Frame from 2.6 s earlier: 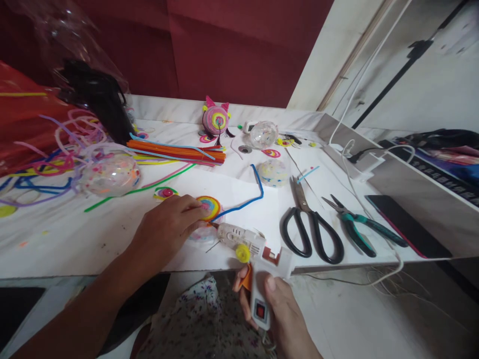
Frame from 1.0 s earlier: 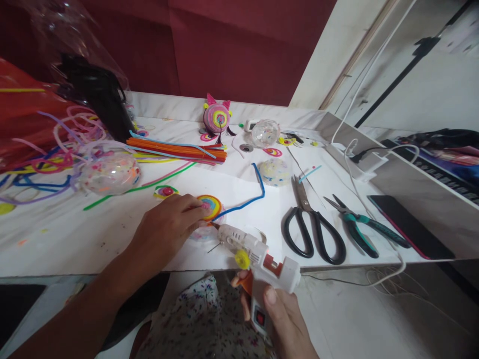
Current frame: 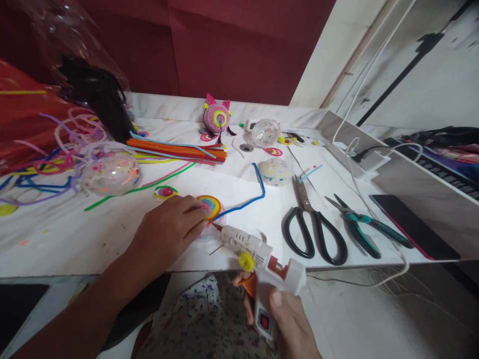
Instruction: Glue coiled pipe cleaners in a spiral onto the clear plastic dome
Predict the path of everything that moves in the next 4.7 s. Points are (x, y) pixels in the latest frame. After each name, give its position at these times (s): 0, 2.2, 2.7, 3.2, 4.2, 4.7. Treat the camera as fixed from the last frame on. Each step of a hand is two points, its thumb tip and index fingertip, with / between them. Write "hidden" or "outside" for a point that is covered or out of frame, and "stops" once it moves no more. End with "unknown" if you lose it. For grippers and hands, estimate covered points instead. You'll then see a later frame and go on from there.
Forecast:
white hot glue gun: (262, 260) (353, 268) (336, 212) (318, 212) (322, 214) (322, 214)
right hand: (272, 287)/(241, 291) (360, 296)/(310, 264) (347, 232)/(342, 221) (320, 229)/(324, 216) (240, 233)/(227, 227) (254, 215)/(241, 207)

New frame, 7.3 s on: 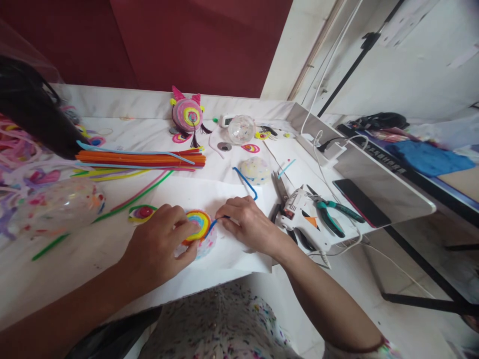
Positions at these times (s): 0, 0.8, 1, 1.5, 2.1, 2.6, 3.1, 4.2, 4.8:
dark blue pipe cleaner: (251, 188) (249, 183) (245, 178) (244, 178) (225, 175) (222, 181) (216, 183) (196, 185) (190, 186)
right hand: (220, 219)/(213, 221) (213, 214)/(207, 216) (211, 213)/(206, 214) (210, 213)/(209, 218) (209, 212)/(209, 213) (213, 216)/(203, 219) (211, 221)/(203, 219) (209, 236)/(204, 215) (210, 236)/(203, 214)

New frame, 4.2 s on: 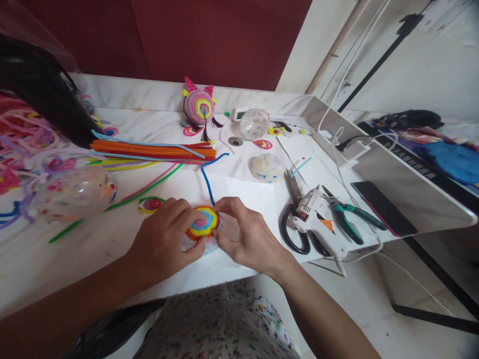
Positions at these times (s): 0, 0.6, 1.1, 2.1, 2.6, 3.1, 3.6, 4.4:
dark blue pipe cleaner: (206, 178) (200, 179) (198, 177) (186, 182) (184, 181) (183, 181) (187, 179) (194, 186)
left hand: (200, 227)/(199, 226) (201, 228)/(199, 225) (198, 228)/(200, 225) (194, 228)/(200, 221) (191, 227)/(199, 221) (193, 227)/(201, 218) (198, 228)/(203, 214) (207, 234)/(206, 212)
right hand: (217, 232)/(213, 210) (219, 231)/(212, 209) (217, 231)/(215, 203) (214, 227)/(192, 202) (213, 228)/(192, 199) (213, 230)/(194, 197) (215, 228)/(201, 198) (218, 230)/(205, 208)

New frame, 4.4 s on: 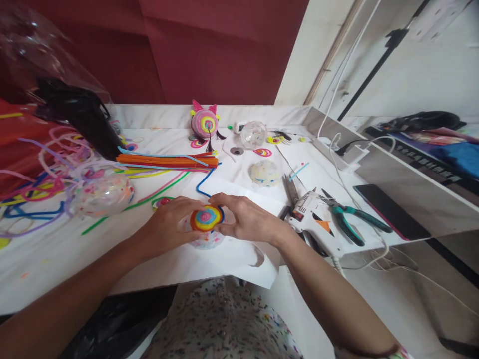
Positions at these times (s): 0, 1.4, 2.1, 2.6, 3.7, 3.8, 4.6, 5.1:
white hot glue gun: (311, 213) (311, 213) (311, 213) (311, 213) (307, 208) (307, 212) (307, 213) (287, 230)
left hand: (206, 230)/(207, 212) (187, 223)/(203, 212) (192, 224)/(206, 218) (198, 226)/(207, 219) (196, 232)/(202, 226) (197, 229)/(202, 226) (195, 228)/(205, 216) (193, 227)/(201, 218)
right hand: (217, 227)/(206, 207) (216, 227)/(206, 211) (220, 223)/(213, 212) (226, 241)/(223, 226) (320, 239)/(305, 224) (325, 240)/(305, 222) (319, 232)/(311, 221) unknown

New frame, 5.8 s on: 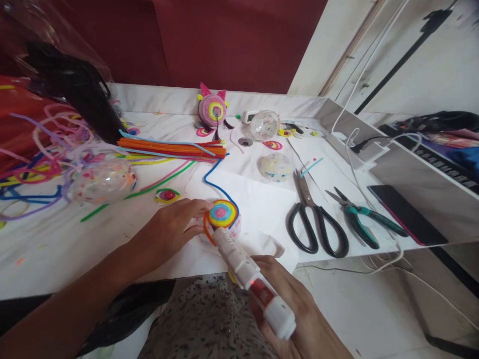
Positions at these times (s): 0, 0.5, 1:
white hot glue gun: (247, 271) (244, 273) (235, 269)
right hand: (250, 293)/(236, 275) (247, 299)/(236, 286) (239, 286)/(231, 285)

